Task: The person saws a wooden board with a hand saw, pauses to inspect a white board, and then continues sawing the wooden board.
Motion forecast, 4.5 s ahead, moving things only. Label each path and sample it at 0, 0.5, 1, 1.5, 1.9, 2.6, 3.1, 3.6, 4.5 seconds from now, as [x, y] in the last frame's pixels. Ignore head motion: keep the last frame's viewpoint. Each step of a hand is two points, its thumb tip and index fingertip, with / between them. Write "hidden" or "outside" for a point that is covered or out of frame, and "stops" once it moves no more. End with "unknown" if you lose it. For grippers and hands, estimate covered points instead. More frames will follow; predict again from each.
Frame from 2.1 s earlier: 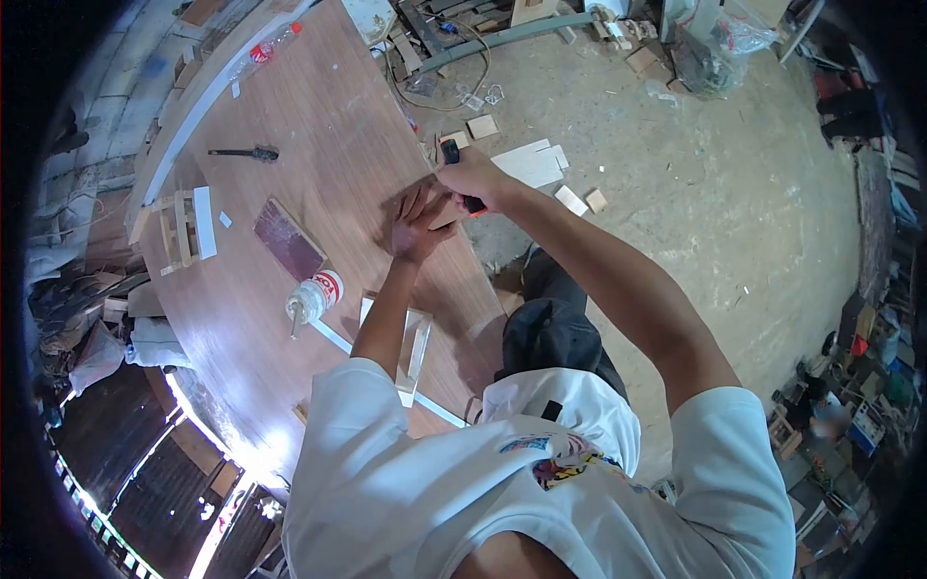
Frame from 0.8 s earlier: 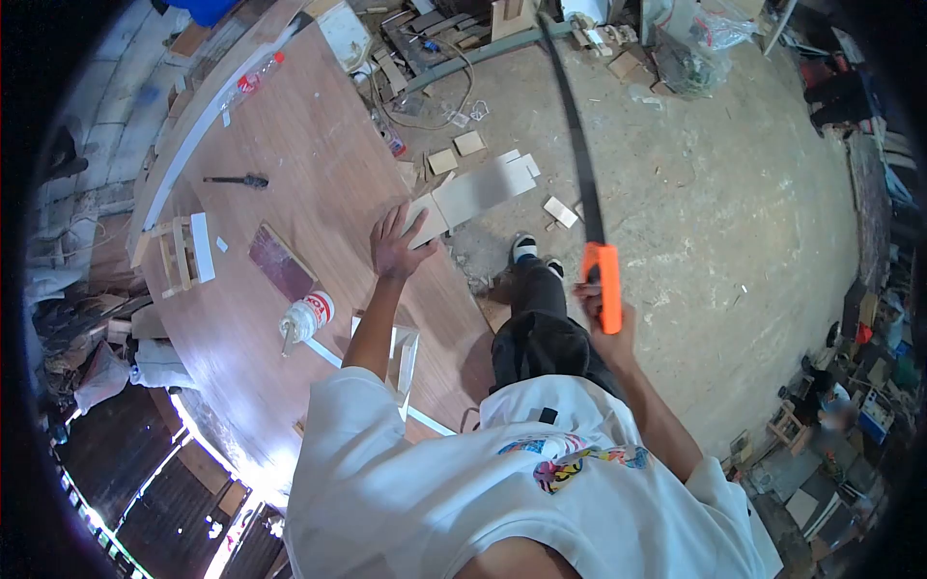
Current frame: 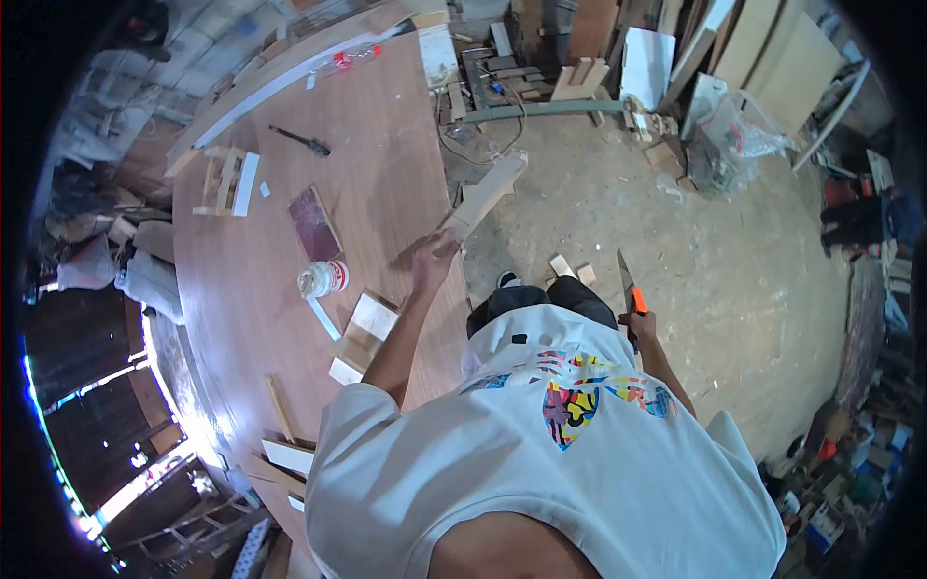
hand saw with orange handle: [632, 287] [596, 224] [573, 216] [592, 233] [616, 266] [588, 261] [592, 276] [595, 277] [578, 180]
wooden board with one white face: [482, 198] [462, 217] [444, 230] [437, 214] [439, 203] [450, 215] [467, 228] [459, 222] [463, 254]
left hand: [460, 243]/[447, 228] [438, 261]/[463, 245] [442, 283]/[457, 278] [454, 292]/[446, 280] [455, 278]/[447, 266] [440, 274]/[437, 267] [457, 282]/[468, 279] [465, 286]/[467, 271] [458, 298]/[458, 283]
right hand: [624, 316]/[625, 313] [601, 264]/[597, 263] [584, 257]/[579, 256] [602, 272]/[597, 271] [617, 296]/[618, 295] [605, 289]/[606, 289] [601, 291]/[603, 289] [601, 290]/[603, 289] [595, 242]/[604, 245]

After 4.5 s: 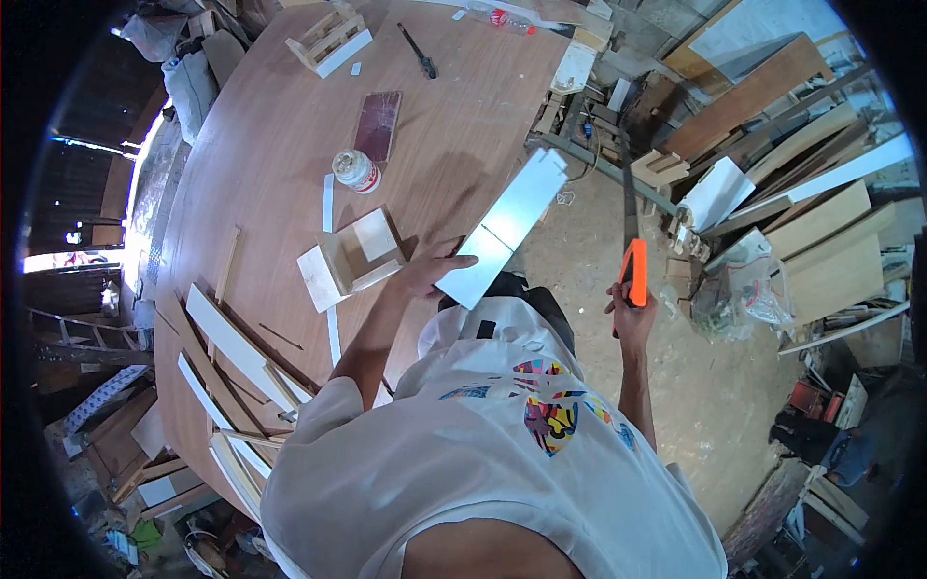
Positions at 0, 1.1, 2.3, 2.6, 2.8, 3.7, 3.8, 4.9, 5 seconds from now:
hand saw with orange handle: [632, 232] [505, 232] [500, 243] [502, 249] [506, 238] [505, 232] [504, 233] [500, 240] [499, 241]
wooden board with one white face: [503, 227] [530, 235] [523, 233] [478, 201] [471, 206] [528, 228] [528, 228] [508, 212] [507, 213]
left hand: [476, 259]/[479, 249] [478, 264]/[466, 241] [464, 259]/[460, 235] [440, 233]/[436, 225] [437, 233]/[433, 219] [467, 256]/[466, 232] [467, 256]/[467, 234] [455, 242]/[455, 225] [453, 240]/[453, 222]
right hand: [613, 288]/[620, 295] [541, 344]/[565, 351] [536, 347]/[558, 353] [541, 355]/[557, 359] [545, 350]/[566, 360] [539, 342]/[568, 351] unknown

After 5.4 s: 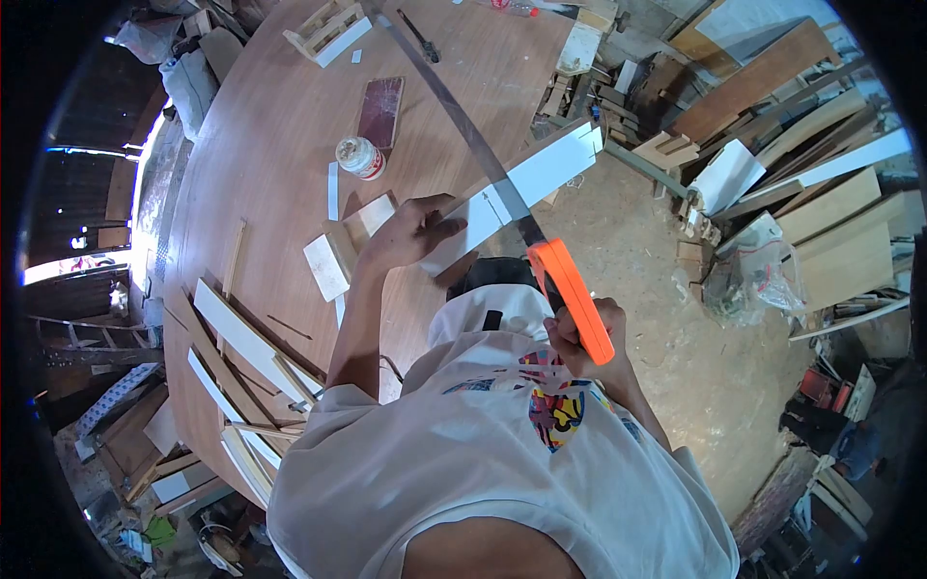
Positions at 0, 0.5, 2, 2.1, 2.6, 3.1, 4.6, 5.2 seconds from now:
hand saw with orange handle: [519, 214] [579, 207] [576, 277] [557, 271] [521, 257] [521, 246] [527, 235] [522, 227]
wooden board with one white face: [517, 193] [517, 199] [533, 218] stops
left hand: [461, 227]/[458, 212] [475, 226]/[485, 204] [490, 202]/[497, 181] [495, 201]/[504, 181] stops
right hand: [549, 327]/[577, 342] [574, 309]/[600, 323] [543, 340]/[553, 338] [525, 339]/[535, 337] [485, 322]/[493, 311] [486, 295]/[492, 292] [491, 280]/[503, 266] [491, 268]/[498, 256]

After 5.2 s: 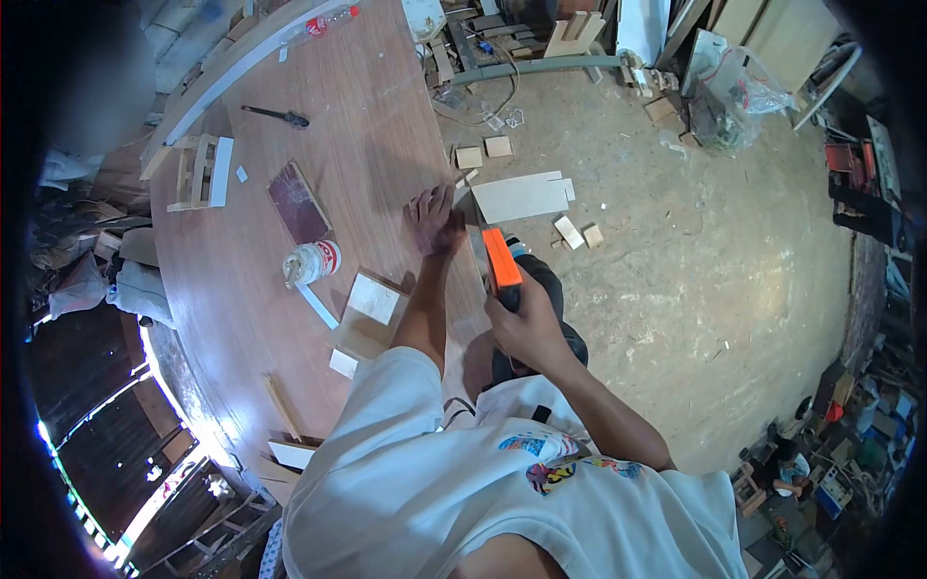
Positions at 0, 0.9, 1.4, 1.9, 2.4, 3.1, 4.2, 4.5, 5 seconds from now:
hand saw with orange handle: [492, 239] [499, 246] [494, 238] [499, 244] [496, 242] [492, 236] [507, 250] [489, 242] [533, 237]
wooden board with one white face: [507, 198] [505, 197] [506, 196] [506, 196] [506, 193] [505, 195] [504, 192] [455, 199] [449, 196]
right hand: [491, 301]/[490, 284] [496, 312]/[496, 293] [496, 303]/[497, 294] [501, 321]/[500, 302] [494, 307]/[497, 298] [492, 297]/[494, 286] [510, 328]/[509, 315] [490, 306]/[491, 293] [538, 298]/[537, 290]

